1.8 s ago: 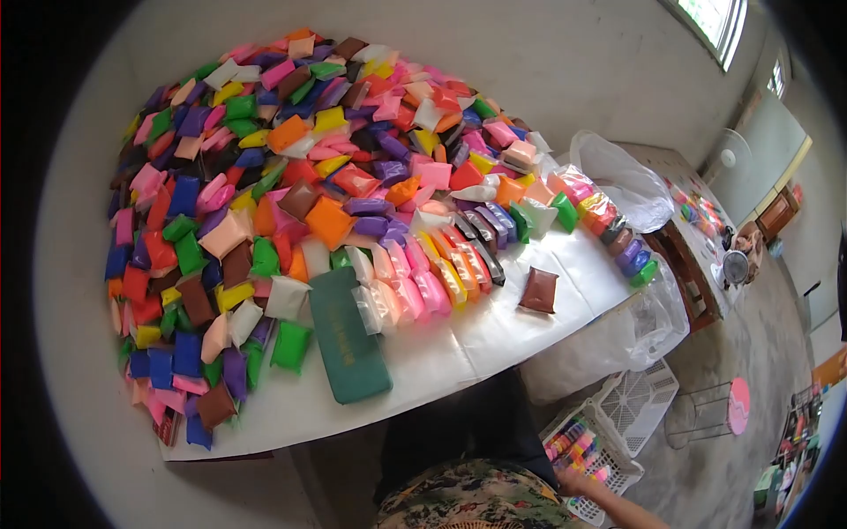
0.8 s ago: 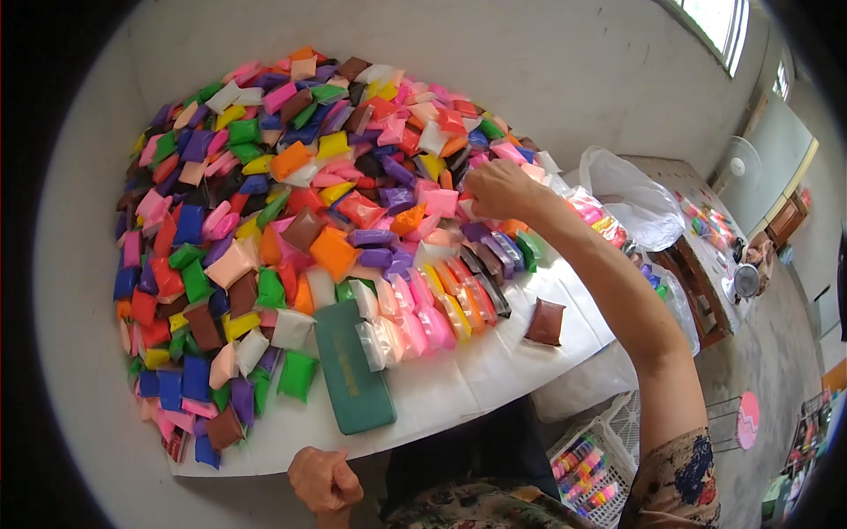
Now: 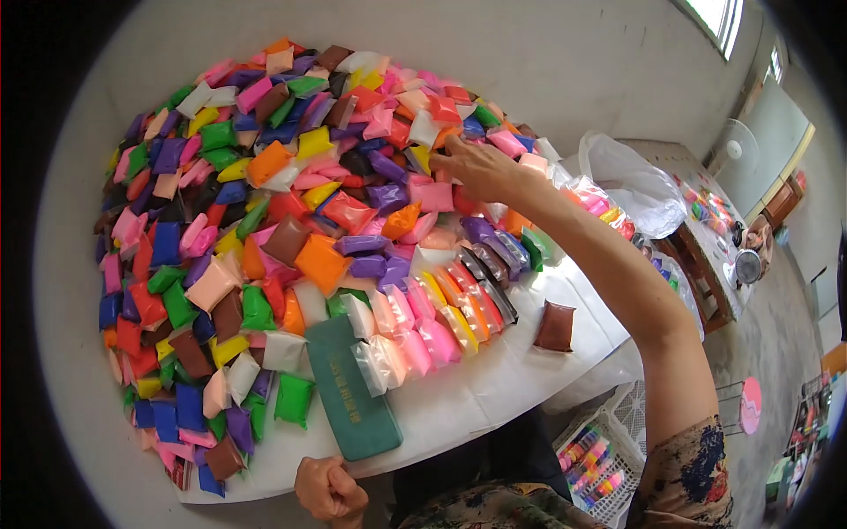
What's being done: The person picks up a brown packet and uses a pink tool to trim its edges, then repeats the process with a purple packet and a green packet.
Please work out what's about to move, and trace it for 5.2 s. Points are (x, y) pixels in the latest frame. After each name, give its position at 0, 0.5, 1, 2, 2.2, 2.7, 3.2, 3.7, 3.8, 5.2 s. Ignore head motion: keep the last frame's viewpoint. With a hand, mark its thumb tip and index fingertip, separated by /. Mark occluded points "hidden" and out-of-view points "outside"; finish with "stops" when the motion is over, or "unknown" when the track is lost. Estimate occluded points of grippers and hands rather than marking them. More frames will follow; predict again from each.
white clay packet: hidden hidden hidden hidden hidden (484, 173) (465, 169) (431, 173) stops
orange clay packet: (521, 217) (521, 217) (521, 217) (521, 217) (521, 217) (521, 217) (502, 221) (462, 191) stops
right hand: (466, 188)/(434, 167) (492, 222)/(486, 174) (475, 203)/(456, 166) (465, 179)/(462, 164) (466, 186)/(461, 177) (514, 220)/(516, 193) (477, 199)/(488, 177) (455, 174)/(465, 159) (495, 179)/(498, 159) (508, 193)/(497, 162)

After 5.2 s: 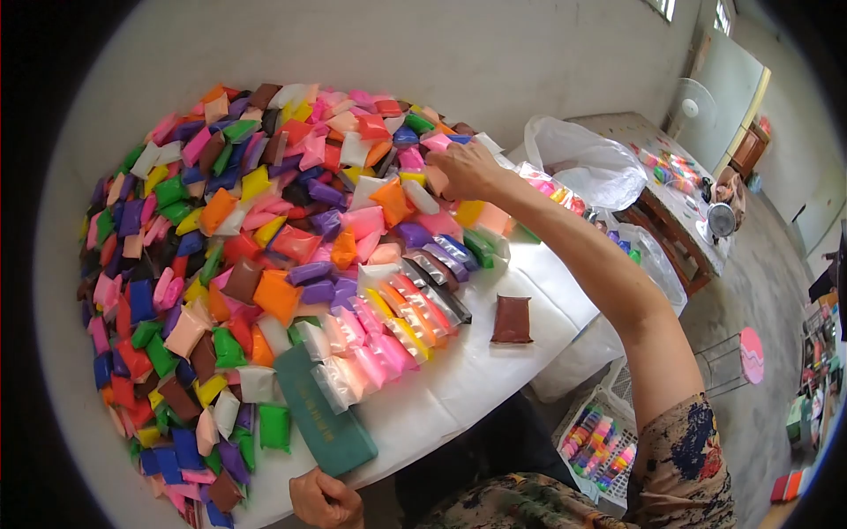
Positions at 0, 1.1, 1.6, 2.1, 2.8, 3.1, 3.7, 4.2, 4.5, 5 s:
right hand: (448, 195)/(432, 167) (519, 185)/(520, 157) unknown

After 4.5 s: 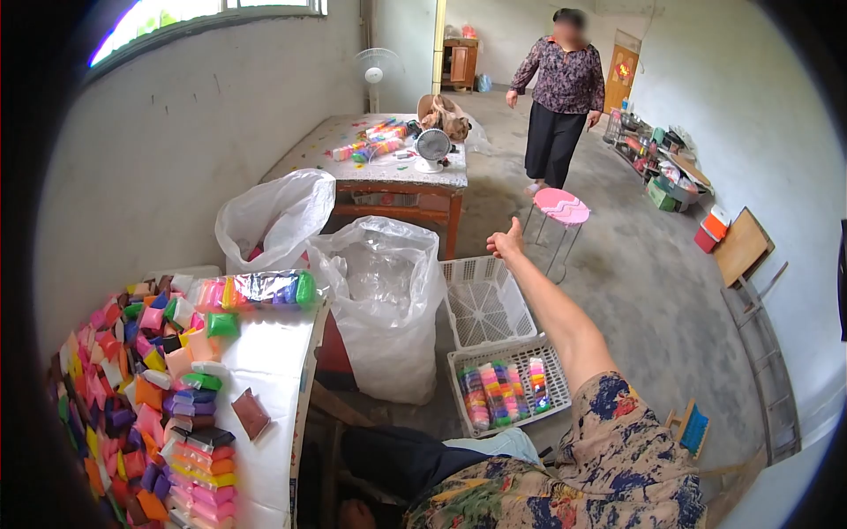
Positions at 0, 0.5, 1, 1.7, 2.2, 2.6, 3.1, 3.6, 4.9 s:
right hand: (493, 238)/(515, 218) (481, 235)/(503, 211) (478, 239)/(499, 215) (475, 235)/(491, 213) (459, 210)/(468, 189) (455, 214)/(458, 204) (454, 206)/(460, 197) (453, 211)/(459, 199) (461, 227)/(467, 205)

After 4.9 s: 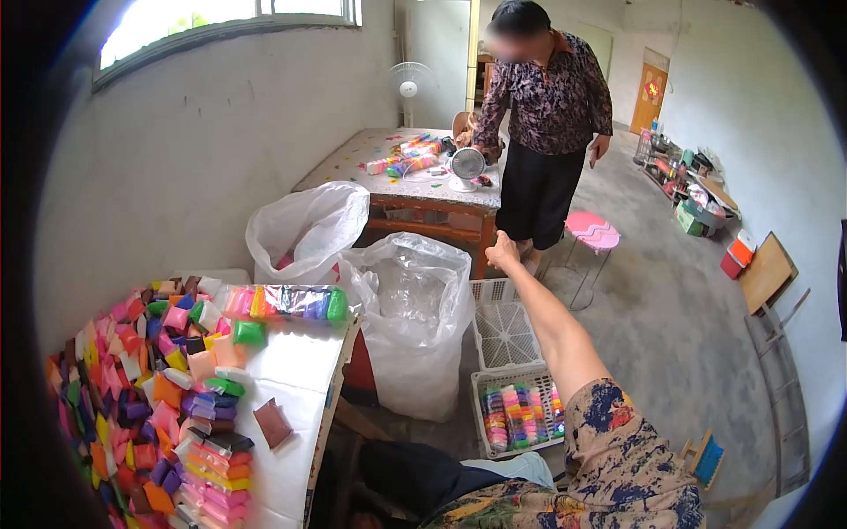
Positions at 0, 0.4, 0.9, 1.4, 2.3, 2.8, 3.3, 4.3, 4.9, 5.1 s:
brown clay packet: (273, 423) (273, 423) (273, 423) (273, 423) (271, 422) (272, 421) (272, 422) (277, 428) (287, 434) (287, 434)
small pink cutting tool: hidden hidden hidden hidden (482, 155) (496, 186) (435, 248) (284, 440) (300, 445) (304, 444)
left hand: (376, 518)/(368, 516) (376, 520)/(369, 516) (378, 515)/(373, 513) (338, 454)/(321, 437) (291, 453)/(285, 439) (291, 451)/(288, 441) (274, 462)/(271, 447) (284, 464)/(279, 462) (291, 465)/(283, 452) (294, 465)/(287, 456)
right hand: (493, 250)/(500, 228) (491, 254)/(498, 232) (490, 262)/(497, 239) (476, 294)/(480, 272) (494, 244)/(492, 244) (498, 183)/(495, 193) (445, 260)/(434, 256) (303, 432)/(292, 428) (320, 434)/(302, 430) (314, 438)/(306, 433)

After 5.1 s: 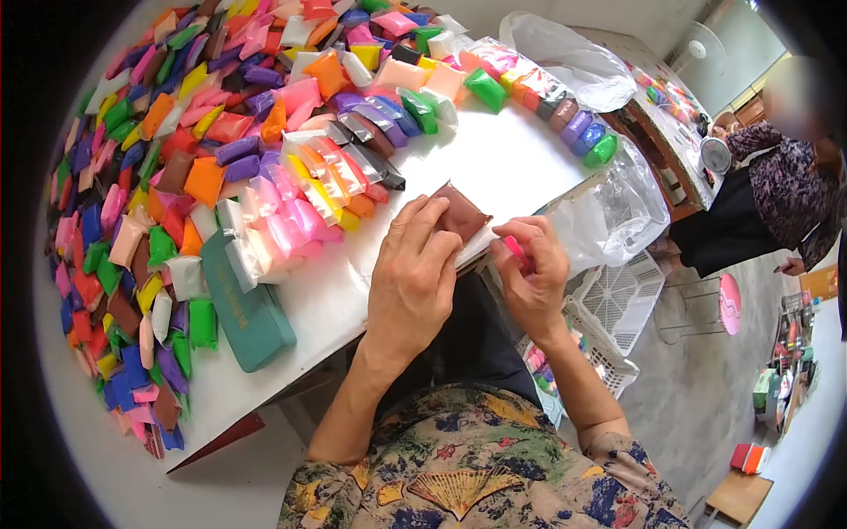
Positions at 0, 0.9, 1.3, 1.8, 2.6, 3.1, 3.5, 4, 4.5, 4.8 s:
brown clay packet: (461, 214) (467, 220) (467, 219) (469, 220) stops
small pink cutting tool: (513, 247) (508, 233) (505, 228) (505, 230) (531, 237) (522, 236) (522, 235) (514, 238) (506, 251) (504, 257)
left hand: (447, 253)/(454, 238) (469, 259)/(462, 251) (474, 258)/(469, 250) (477, 262)/(474, 250) (480, 258)/(475, 251) (481, 256)/(475, 252) (480, 257)/(475, 252) (469, 244)/(464, 240) (470, 249)/(467, 242) (460, 255)/(464, 244)
right hand: (496, 244)/(495, 233) (489, 239)/(481, 247) (490, 235)/(483, 244) (492, 242)/(488, 247) (500, 238)/(495, 246) (494, 239)/(487, 246) (494, 243)/(489, 249) (492, 238)/(489, 248) (502, 259)/(513, 257) (499, 264)/(510, 272)

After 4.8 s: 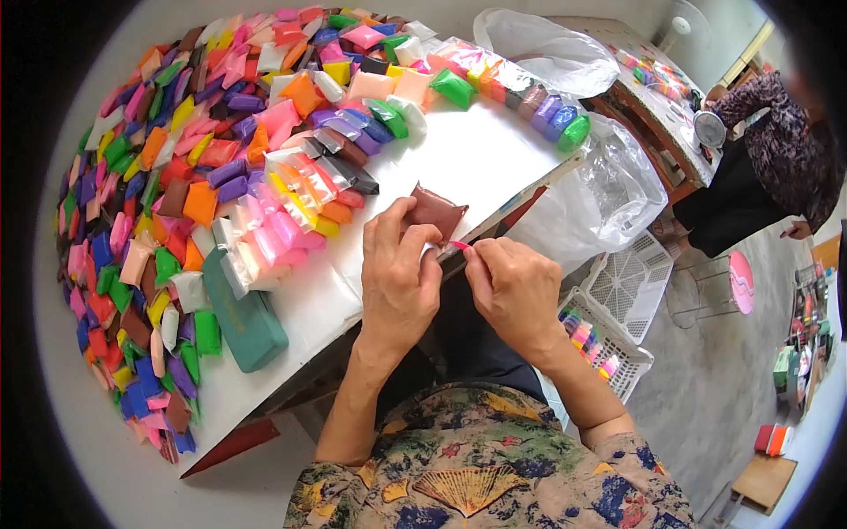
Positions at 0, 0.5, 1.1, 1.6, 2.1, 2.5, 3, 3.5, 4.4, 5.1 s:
small pink cutting tool: (462, 245) (454, 243) (453, 247) (454, 246) (458, 243) (459, 242) (462, 245) (450, 247) (439, 241) (440, 252)
right hand: (470, 255)/(482, 261) (468, 239)/(482, 250) (462, 245)/(467, 268) (464, 244)/(459, 275) (466, 243)/(476, 265) (467, 243)/(474, 264) (470, 243)/(481, 263) (463, 245)/(471, 258) (447, 241)/(446, 263) (453, 253)/(448, 270)

